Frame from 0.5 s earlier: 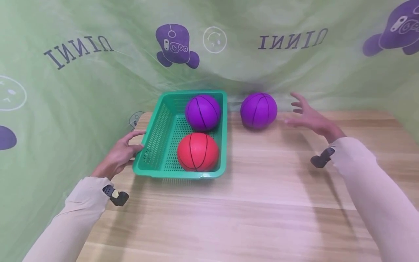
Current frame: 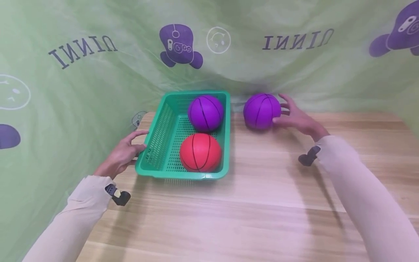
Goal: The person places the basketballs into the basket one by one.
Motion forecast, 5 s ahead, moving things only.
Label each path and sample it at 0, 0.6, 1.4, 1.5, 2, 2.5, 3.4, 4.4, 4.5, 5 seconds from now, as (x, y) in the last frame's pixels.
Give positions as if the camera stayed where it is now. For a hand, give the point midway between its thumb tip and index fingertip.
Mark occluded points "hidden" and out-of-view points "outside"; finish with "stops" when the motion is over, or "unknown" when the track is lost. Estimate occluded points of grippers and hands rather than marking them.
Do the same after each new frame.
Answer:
purple basketball: (262, 111) (258, 111) (260, 108) (259, 107) (258, 104) (246, 100) (216, 99) (174, 110) (172, 112) (168, 120)
right hand: (277, 106) (264, 106) (266, 102) (265, 101) (264, 98) (252, 93) (220, 93) (176, 105) (174, 107) (167, 118)

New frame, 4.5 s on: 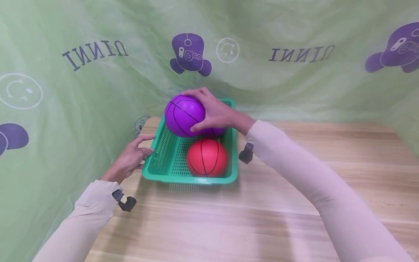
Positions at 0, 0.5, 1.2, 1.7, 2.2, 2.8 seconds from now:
purple basketball: (185, 116) (178, 124) (178, 135) (178, 138) (179, 138) (184, 137)
right hand: (185, 112) (178, 122) (176, 133) (175, 139) (176, 138) (202, 127)

